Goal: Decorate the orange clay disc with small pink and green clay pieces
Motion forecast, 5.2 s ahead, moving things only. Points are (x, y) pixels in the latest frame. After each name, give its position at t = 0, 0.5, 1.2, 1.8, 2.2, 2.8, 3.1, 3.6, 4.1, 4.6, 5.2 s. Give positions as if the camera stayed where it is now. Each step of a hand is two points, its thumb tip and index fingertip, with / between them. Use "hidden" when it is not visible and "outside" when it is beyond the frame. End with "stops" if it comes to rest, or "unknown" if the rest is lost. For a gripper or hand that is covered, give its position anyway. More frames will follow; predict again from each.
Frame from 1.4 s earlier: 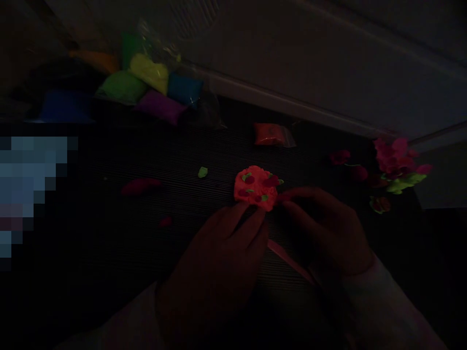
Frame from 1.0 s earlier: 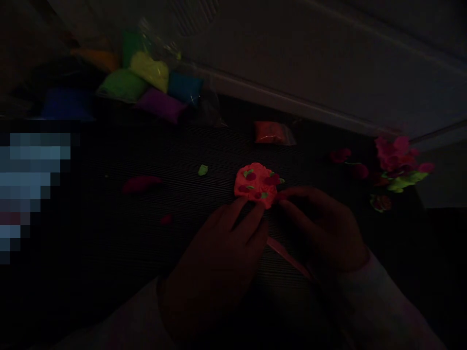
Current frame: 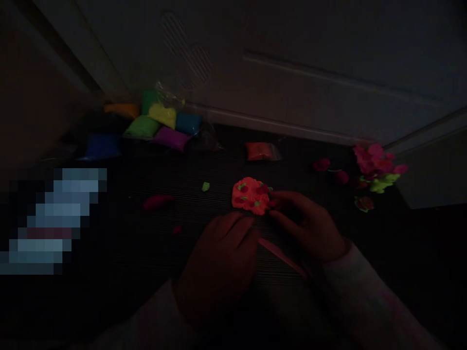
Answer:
small dark pink clay piece: (271, 203) (271, 204) (269, 200) (271, 200) (271, 198) (274, 197) (275, 197) (269, 197) (270, 197) (274, 240) (238, 261)
left hand: (256, 247)/(261, 235) (265, 246)/(272, 227) (266, 247)/(272, 228) (268, 248)/(272, 228) (268, 248)/(273, 228) (268, 248)/(274, 228) (267, 250)/(272, 232) (257, 242)/(262, 226) (257, 243)/(262, 227) (271, 264)/(270, 235) (232, 269)/(241, 261)
right hand: (272, 213)/(269, 196) (273, 211)/(270, 203) (269, 206)/(268, 201) (270, 203)/(268, 199) (273, 201)/(269, 198) (279, 199)/(273, 196) (280, 200)/(275, 194) (274, 203)/(265, 196) (274, 203)/(266, 197) (282, 244)/(275, 234) (318, 229)/(317, 226)

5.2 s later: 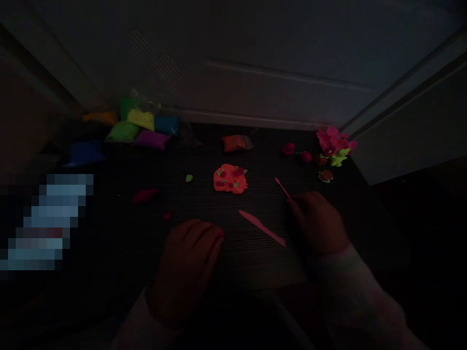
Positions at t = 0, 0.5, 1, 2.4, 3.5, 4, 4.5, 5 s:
small dark pink clay piece: (222, 234) (224, 235) (226, 235) hidden (233, 237) (232, 255) (231, 261) (221, 271)
thin pink sculpting stick: (287, 195) (255, 250) (241, 256) (234, 254) (237, 258) (235, 293) (232, 305) (226, 311)
left hand: (217, 241)/(225, 234) (216, 245)/(218, 233) (204, 242)/(212, 232) (204, 244)/(219, 232) (205, 242)/(212, 227) (213, 270)/(219, 257) (215, 277)/(219, 265) (208, 324)/(210, 264)
right hand: (289, 202)/(290, 200) (269, 259)/(260, 251) (245, 265)/(242, 259) (239, 263)/(239, 261) (244, 268)/(238, 263) (247, 302)/(240, 295) (245, 311)/(238, 306) (245, 315)/(234, 307)

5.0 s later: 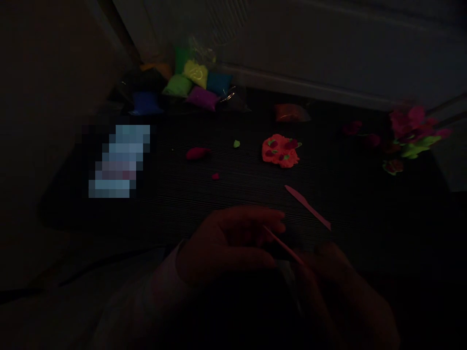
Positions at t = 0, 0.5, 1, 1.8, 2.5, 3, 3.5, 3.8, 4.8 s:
small dark pink clay piece: (263, 233) (252, 240) (253, 240) (290, 230) (300, 249) (294, 246) (293, 247) (294, 249) (287, 247)
thin pink sculpting stick: (299, 260) (296, 222) (321, 221) (350, 210) stops
left hand: (278, 266)/(280, 216) (227, 181)/(239, 180) (253, 250)/(258, 238) (279, 239)/(296, 224) (283, 259)/(313, 247) (287, 259)/(288, 237) (281, 259)/(304, 237) (291, 266)/(297, 236) (281, 255)/(290, 243)
right hand: (300, 272)/(290, 262) (293, 234)/(288, 226) (319, 234)/(315, 223) (287, 241)/(287, 230) (298, 261)/(298, 250) (295, 260)/(299, 250) (293, 260)/(297, 250) (294, 260)/(301, 248) (288, 265)/(293, 251)

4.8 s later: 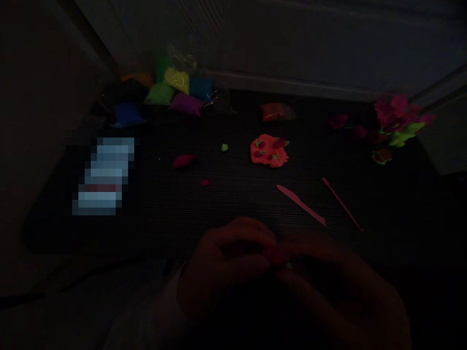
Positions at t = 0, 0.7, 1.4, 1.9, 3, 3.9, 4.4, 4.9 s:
small dark pink clay piece: (277, 254) (277, 253) (282, 228) (290, 151) (286, 156) (282, 157) stops
left hand: (272, 262)/(279, 250) (266, 259)/(275, 248) (261, 226)/(260, 213) (273, 166)/(270, 122) (276, 165)/(274, 125) (273, 165)/(271, 125) (273, 164)/(270, 125) (274, 171)/(269, 123)
right hand: (279, 273)/(282, 258) (277, 267)/(279, 242) (289, 235)/(281, 222) (295, 153)/(289, 148) (289, 160)/(283, 154) (284, 162)/(286, 157) (285, 160)/(284, 159) (302, 155)/(296, 145)

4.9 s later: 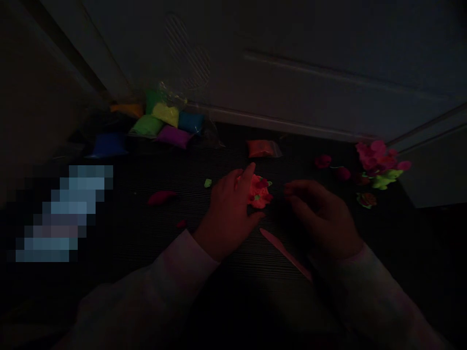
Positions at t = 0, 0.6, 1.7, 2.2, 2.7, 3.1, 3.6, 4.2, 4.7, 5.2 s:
left hand: (259, 212)/(254, 165) (258, 207)/(256, 166) (260, 209)/(253, 167) (256, 207)/(254, 166) (256, 206)/(255, 167) (257, 205)/(255, 167) (255, 206)/(255, 168) (256, 205)/(253, 168) (244, 215)/(240, 167) (165, 235)/(170, 217)
right hand: (287, 199)/(281, 188) (271, 204)/(264, 197) (268, 208)/(266, 201) (266, 213)/(265, 206) (265, 216)/(264, 205) (267, 212)/(265, 205) (266, 213)/(264, 206) (266, 211)/(264, 206) (300, 198)/(298, 189) unknown

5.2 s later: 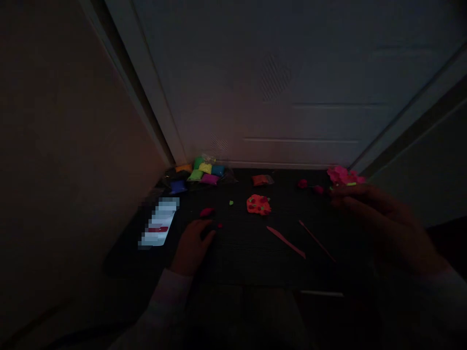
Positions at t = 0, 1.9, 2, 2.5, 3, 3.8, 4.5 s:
small green clay lump: (231, 202) hidden hidden (250, 246) (249, 249) (247, 246) (246, 244)
right hand: (338, 200)/(332, 197) (249, 259)/(250, 260) (251, 259)/(252, 261) (266, 247)/(270, 249) (255, 256)/(253, 254) (265, 245)/(266, 246) (267, 245)/(266, 243)

